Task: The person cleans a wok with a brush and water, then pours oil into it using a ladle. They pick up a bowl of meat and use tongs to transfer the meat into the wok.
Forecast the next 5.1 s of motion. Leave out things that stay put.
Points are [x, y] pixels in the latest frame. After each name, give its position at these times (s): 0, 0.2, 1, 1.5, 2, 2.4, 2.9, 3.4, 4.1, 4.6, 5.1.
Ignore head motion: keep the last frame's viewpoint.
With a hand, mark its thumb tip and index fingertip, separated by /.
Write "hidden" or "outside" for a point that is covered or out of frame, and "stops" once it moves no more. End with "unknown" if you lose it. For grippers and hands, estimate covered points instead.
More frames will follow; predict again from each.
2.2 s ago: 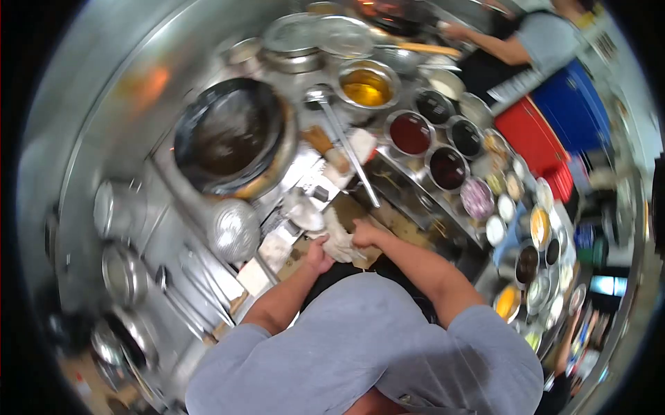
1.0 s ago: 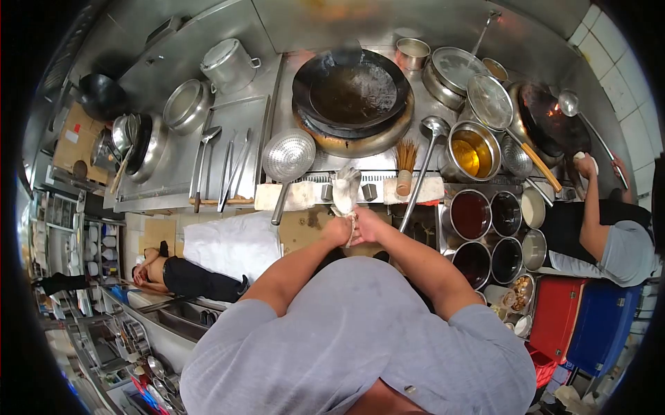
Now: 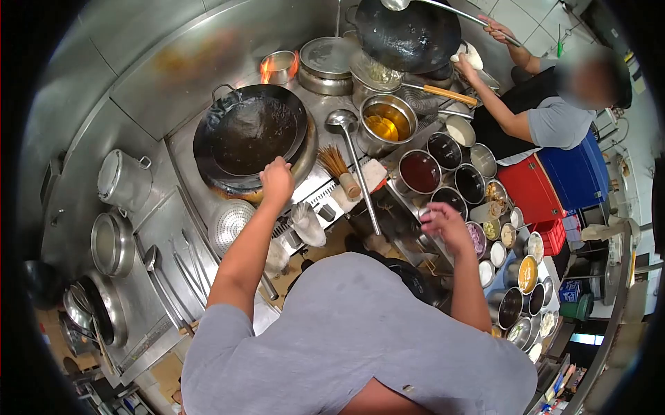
mesh strainer with wooden handle: [378, 73] [378, 73] [379, 68] [274, 73] [239, 134] [239, 142] [249, 139] [256, 133] [254, 124] [271, 71] [262, 124]
left hand: [288, 165]/[284, 168] [289, 166]/[285, 168] [295, 187]/[279, 163] [289, 194]/[277, 167] [290, 198]/[276, 170] [297, 190]/[286, 169] unknown
right hand: [432, 214]/[428, 206] [453, 149]/[451, 145] [420, 113]/[415, 113] [336, 136]/[329, 112] [313, 173]/[300, 163] [338, 178]/[320, 165] [350, 184]/[333, 162] [355, 180]/[337, 158] [351, 170]/[333, 148] [341, 129]/[334, 105] [330, 171]/[319, 155]

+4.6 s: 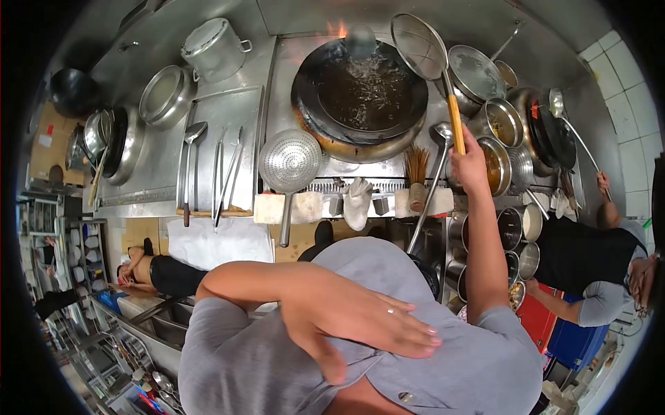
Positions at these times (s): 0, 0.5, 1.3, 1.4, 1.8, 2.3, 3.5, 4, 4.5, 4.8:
mesh strainer with wooden handle: [421, 49] [383, 90] [440, 43] [458, 55] [508, 83] [508, 120] stops
perforated steel skimmer: [290, 162] [290, 162] [290, 162] [290, 162] [290, 162] [282, 150] [269, 66] [275, 144] [286, 162] [286, 162]
left hand: [328, 387]/[426, 350] [369, 175]/[366, 143] [360, 180]/[358, 141] [349, 184]/[338, 146] [283, 227]/[272, 221] [275, 213]/[279, 214] [246, 93]/[244, 87] [273, 206]/[273, 208] [281, 202]/[282, 193] [351, 202]/[351, 196]
right hand: [451, 151]/[459, 125] [418, 182]/[417, 158] [446, 159]/[453, 133] [457, 152]/[470, 131] [486, 171]/[500, 156] [481, 203]/[465, 198] [422, 221]/[420, 223] [425, 219]/[429, 217] [393, 218]/[409, 203] [414, 278]/[434, 270]

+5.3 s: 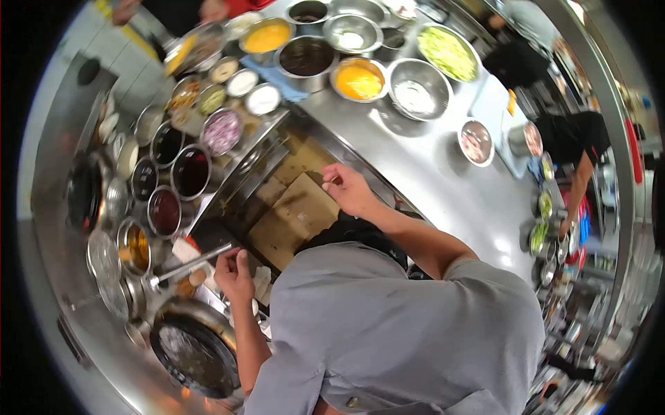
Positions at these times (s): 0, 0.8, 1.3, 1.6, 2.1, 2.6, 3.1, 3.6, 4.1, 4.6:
mesh strainer with wooden handle: [104, 255] [104, 255] [104, 255] [104, 255] [104, 255] [107, 284] [160, 355] [200, 370] [153, 358] [169, 349]
steel bowl of raw meat: [476, 142] [486, 141] [212, 266] [203, 356] [224, 409] [211, 393] [246, 409] outside outside outside
left hand: [241, 251]/[239, 252] [283, 240]/[278, 237] [229, 288]/[233, 283] [228, 337]/[230, 333] [251, 365]/[256, 367] [257, 357]/[259, 358] [285, 367]/[289, 368] [297, 371]/[302, 372] [288, 373]/[293, 373] [288, 369]/[293, 369]
right hand: [325, 185]/[326, 171] [475, 148]/[477, 147] [270, 211]/[257, 192] [224, 280]/[209, 274] [119, 259]/[108, 245] [127, 275]/[125, 278] [163, 318]/[153, 326] [187, 337]/[188, 344] [160, 333]/[153, 338] [169, 324]/[164, 330]

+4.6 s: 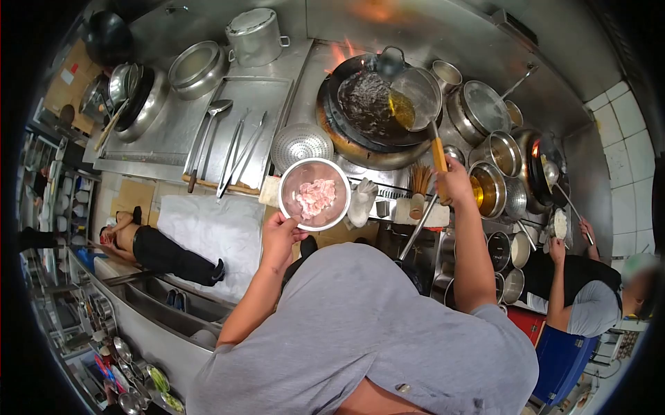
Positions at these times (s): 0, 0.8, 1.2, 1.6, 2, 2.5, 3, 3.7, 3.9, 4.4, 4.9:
mesh strainer with wooden handle: [416, 101] [416, 90] [411, 92] [393, 110] [396, 101] [383, 107] [374, 102] [383, 105] [383, 94] [393, 97] [389, 93]
right hand: [437, 174]/[439, 155] [440, 179]/[444, 156] [430, 155]/[431, 140] [433, 162]/[424, 155] [407, 159]/[408, 148] [411, 153]/[408, 147] [419, 145]/[409, 141] [410, 154]/[406, 148] [416, 150]/[409, 145] [408, 153]/[407, 146] [415, 153]/[412, 141]

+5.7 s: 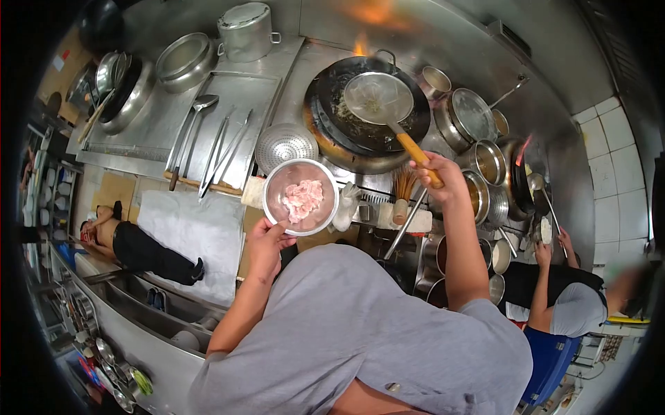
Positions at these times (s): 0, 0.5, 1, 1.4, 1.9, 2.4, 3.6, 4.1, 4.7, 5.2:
mesh strainer with wooden handle: [379, 100] [430, 61] [399, 87] [363, 98] [452, 89] [504, 135] [493, 161] stops
steel bowl of raw meat: [300, 197] [304, 193] [311, 195] [311, 195] [332, 189] [366, 186] [207, 224] [179, 232] [195, 213] [227, 227]
long metal tongs: [223, 153] [223, 153] [223, 153] [223, 153] [223, 153] [223, 153] [223, 153] [234, 131] [252, 154] [305, 205]
left hand: [282, 221]/[280, 225] [287, 215]/[284, 220] [294, 217]/[290, 222] [295, 218]/[291, 223] [313, 209]/[309, 213] [345, 205]/[342, 209] [203, 245]/[201, 251] [178, 258]/[178, 257] [195, 240]/[194, 241] [227, 252]/[225, 259]
right hand: [425, 163]/[419, 151] [459, 158]/[466, 134] [421, 166]/[427, 146] [412, 183]/[407, 163] [449, 183]/[461, 163] [482, 204]/[491, 193] [217, 177]/[219, 170] [212, 165]/[233, 144] [280, 202]/[280, 176] [367, 222]/[353, 200]

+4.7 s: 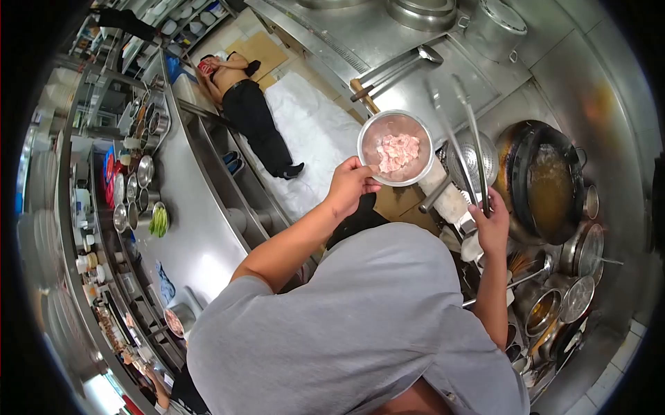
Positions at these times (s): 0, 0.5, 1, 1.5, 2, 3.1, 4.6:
steel bowl of raw meat: [395, 148] [423, 189] [487, 187] [513, 198] [516, 202] [514, 189] [517, 192]
long metal tongs: [464, 145] [485, 227] [529, 249] [562, 259] [564, 228] [591, 237] [583, 241]
left hand: [373, 169]/[370, 169] [403, 208]/[396, 212] [463, 194]/[454, 196] [495, 198]/[491, 196] [498, 200]/[493, 198] [494, 190]/[490, 188] [498, 190]/[496, 188]
right hand: [471, 208]/[485, 188] [524, 281]/[531, 261] [551, 306]/[563, 287] [570, 321]/[581, 307] [569, 268]/[570, 267] [601, 284]/[606, 276] [595, 289]/[602, 275]

